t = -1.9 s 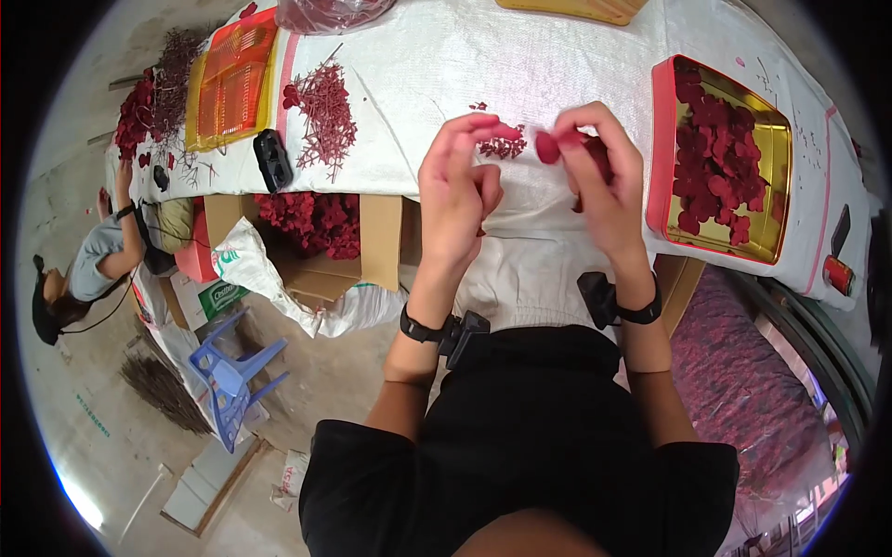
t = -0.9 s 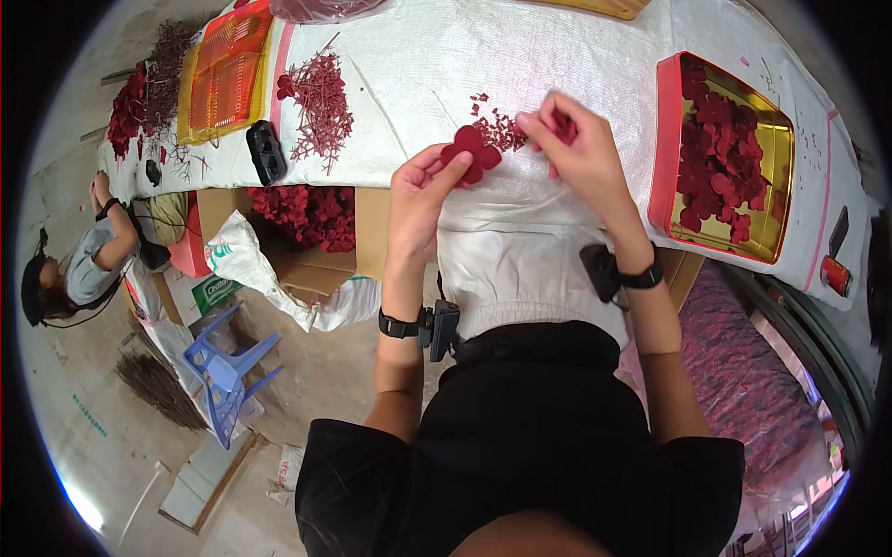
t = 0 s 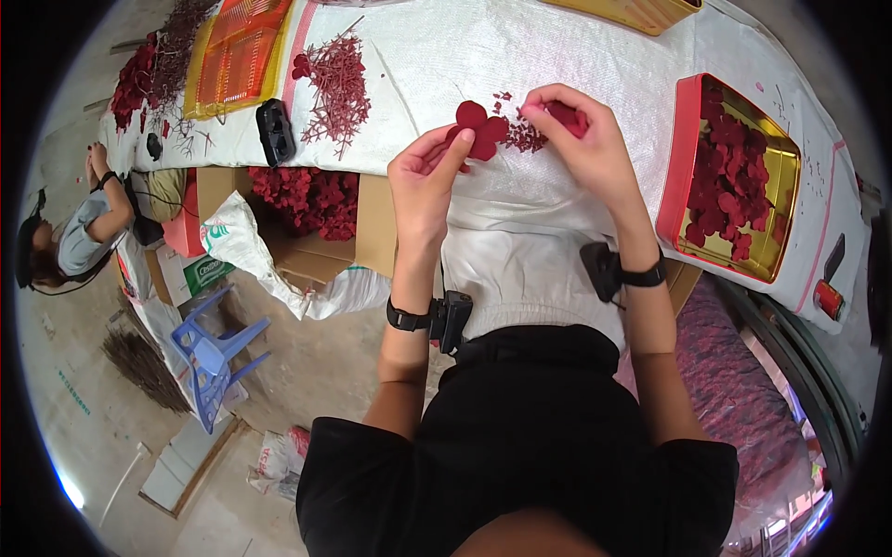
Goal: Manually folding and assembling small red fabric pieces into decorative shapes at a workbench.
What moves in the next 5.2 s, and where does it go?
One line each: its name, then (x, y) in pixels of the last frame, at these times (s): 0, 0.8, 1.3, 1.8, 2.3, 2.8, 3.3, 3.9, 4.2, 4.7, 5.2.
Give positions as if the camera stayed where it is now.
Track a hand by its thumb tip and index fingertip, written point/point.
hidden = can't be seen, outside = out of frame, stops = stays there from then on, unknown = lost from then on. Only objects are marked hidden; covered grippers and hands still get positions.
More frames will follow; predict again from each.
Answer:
bunch of assembled red fabric flowers: (566, 120) (574, 155) (584, 158) (611, 200) (642, 256) (648, 281) (663, 277) (657, 259) (644, 212) (647, 169) (748, 227)
red fabric flower: (478, 131) (532, 135) (543, 150) (580, 188) (595, 258) (602, 293) (616, 299) (594, 278) (582, 214) (583, 122) hidden
left hand: (469, 135)/(465, 124) (520, 149)/(515, 126) (526, 159)/(526, 135) (556, 187)/(562, 165) (588, 253)/(574, 219) (600, 308)/(592, 252) (599, 294)/(596, 267) (584, 250)/(584, 238) (574, 199)/(579, 184) (576, 109)/(584, 98) (685, 148)/(693, 145)
right hand: (526, 119)/(526, 112) (536, 145)/(541, 131) (550, 150)/(546, 137) (591, 171)/(594, 165) (596, 214)/(607, 220) (598, 236)/(605, 248) (601, 247)/(615, 252) (603, 239)/(611, 250) (601, 203)/(605, 203) (599, 144)/(615, 136) (780, 273)/(769, 197)

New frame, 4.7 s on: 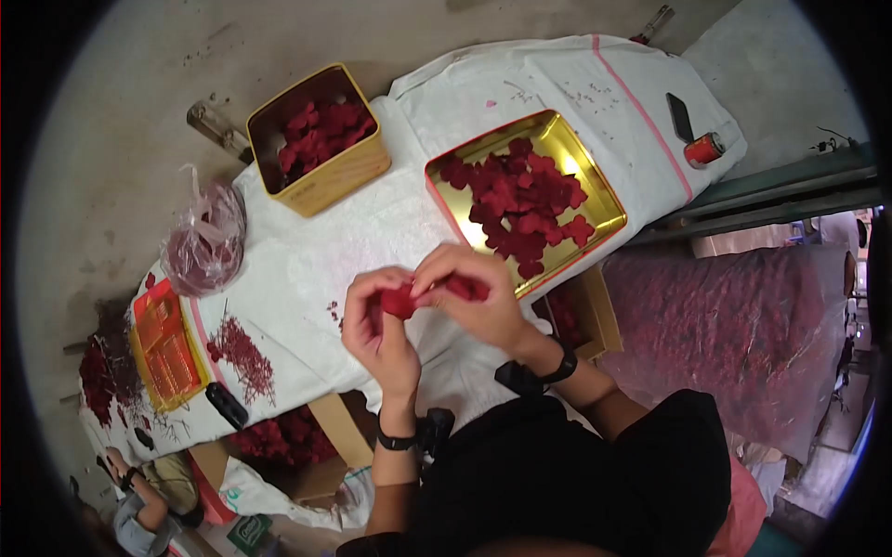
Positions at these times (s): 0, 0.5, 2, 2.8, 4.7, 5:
bunch of assembled red fabric flowers: (464, 288) (518, 276) (496, 334) (452, 316) stops
left hand: (391, 293)/(386, 285) (494, 232)/(499, 222) (461, 309)/(451, 265) (394, 291)/(387, 247) (469, 321)/(468, 280) (470, 315)/(476, 281)
right hand: (422, 303)/(421, 293) (590, 259)/(513, 236) (557, 298)/(421, 308) (523, 255)/(366, 285) (444, 270)/(383, 228) (449, 274)/(389, 232)

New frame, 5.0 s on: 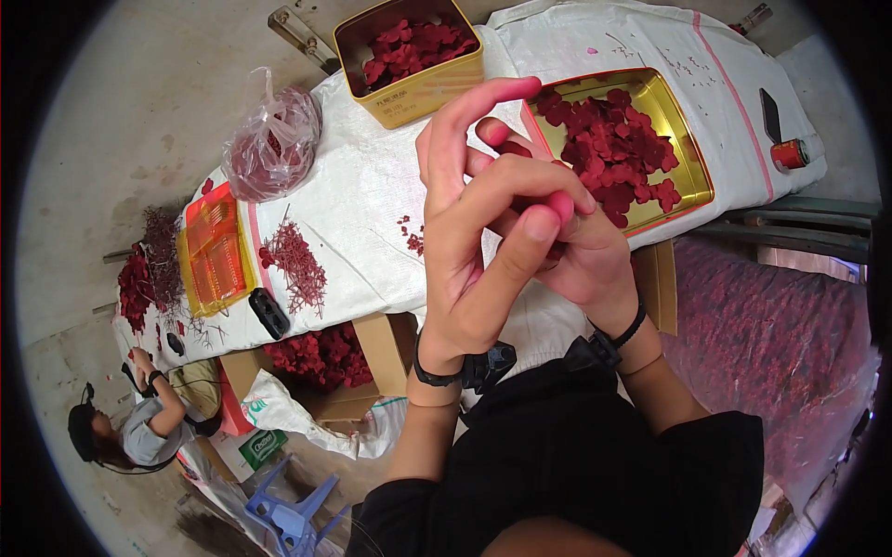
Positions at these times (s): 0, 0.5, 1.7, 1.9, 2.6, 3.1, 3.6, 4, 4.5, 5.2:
bunch of assembled red fabric flowers: (537, 226) hidden (538, 229) (537, 228) (530, 189) (528, 192) (527, 204) (526, 213) (576, 199) (608, 170)
left hand: (564, 224)/(570, 195) (551, 220)/(570, 196) (564, 224)/(558, 201) (558, 224)/(555, 198) (425, 190)/(432, 143) (441, 201)/(446, 173) (455, 206)/(458, 184) (512, 194)/(489, 147) (543, 177)/(544, 151) (469, 211)/(440, 163)

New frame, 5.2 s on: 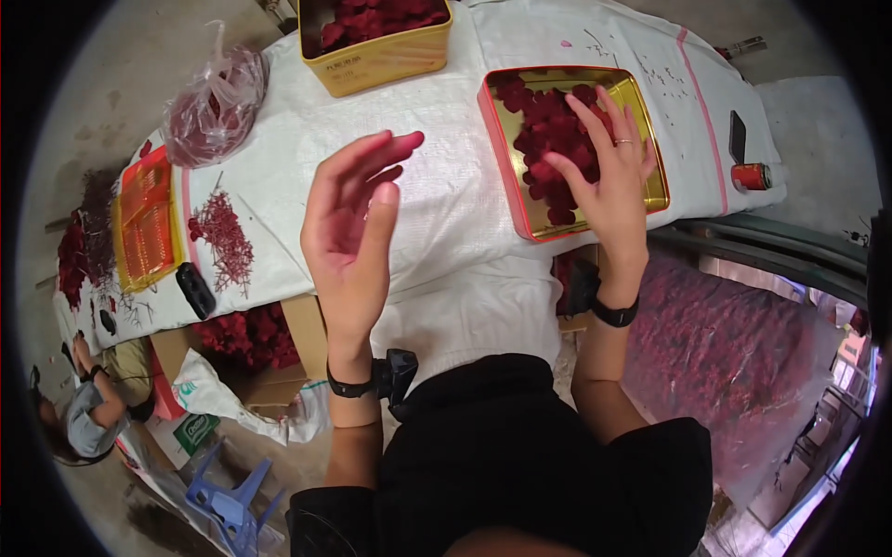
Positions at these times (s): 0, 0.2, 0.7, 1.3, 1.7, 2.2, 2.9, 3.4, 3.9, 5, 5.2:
left hand: (403, 185)/(378, 130) (468, 221)/(459, 147) (474, 272)/(534, 258) (499, 270)/(535, 302) (501, 268)/(528, 292) (494, 267)/(519, 289) (466, 259)/(506, 282) (430, 231)/(507, 248) (417, 218)/(457, 164) (395, 214)/(461, 182) (426, 219)/(470, 182)
right hand: (595, 136)/(549, 137) (564, 175)/(542, 264) (461, 218)/(556, 309) (445, 301)/(462, 348) (470, 267)/(429, 270) (495, 273)/(448, 244) (491, 271)/(430, 237) (512, 190)/(401, 223) (570, 140)/(411, 195) (582, 177)/(409, 171) (582, 173)/(419, 174)

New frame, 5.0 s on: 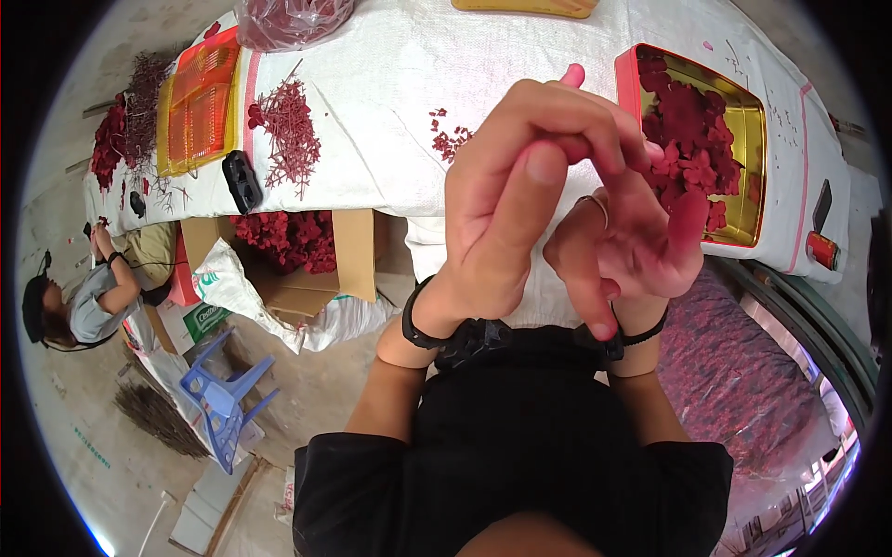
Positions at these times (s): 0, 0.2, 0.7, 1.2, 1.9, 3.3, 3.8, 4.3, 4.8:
large handful of red fabric petals: hidden hidden hidden hidden outside outside (576, 13) (558, 65) (558, 65)
left hand: (548, 149)/(613, 141) (574, 166)/(622, 144) (582, 173)/(610, 75) (471, 127)/(482, 55) (385, 122)/(378, 101) (425, 114)/(423, 101) (425, 112)/(428, 98) (460, 124)/(453, 102) (557, 163)/(565, 147)
right hand: (719, 185)/(542, 107) (713, 179)/(552, 114) (686, 152)/(562, 121) (629, 97)/(598, 111) (667, 91)/(648, 91) outside (602, 19)/outside (605, 121)/(596, 77) (592, 178)/(590, 156)

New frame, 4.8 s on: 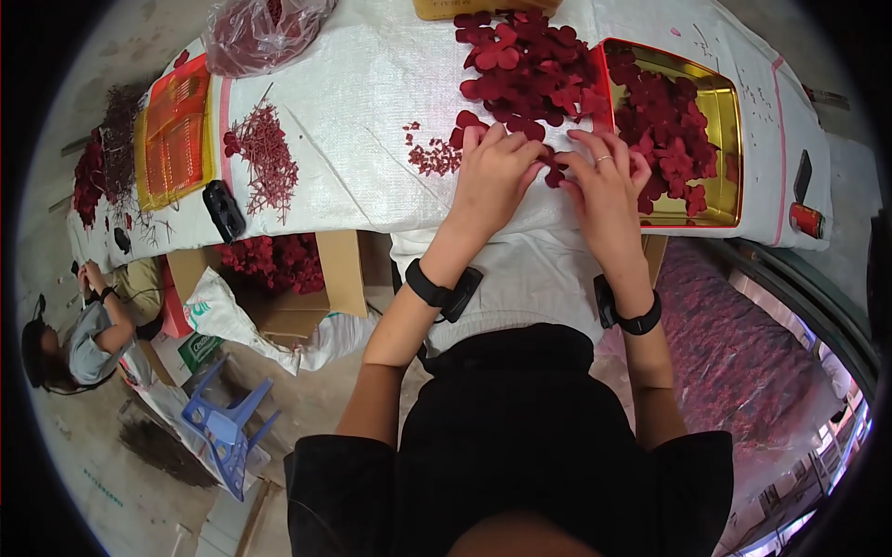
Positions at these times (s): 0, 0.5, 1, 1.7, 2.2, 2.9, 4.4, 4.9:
red fabric flower: (552, 166) (399, 160) (423, 147) (477, 159) (488, 169) (491, 168) (563, 167) (521, 156)
left hand: (536, 168)/(542, 151) (385, 168)/(379, 161) (407, 154)/(396, 144) (468, 165)/(438, 149) (483, 175)/(448, 158) (480, 172)/(436, 162) (480, 156)/(457, 139) (442, 139)/(433, 134)
right hand: (571, 180)/(568, 159) (461, 164)/(458, 149) (473, 154)/(472, 143) (497, 169)/(496, 145) (504, 179)/(509, 158) (504, 166)/(501, 136) (564, 162)/(563, 152) (494, 155)/(494, 144)

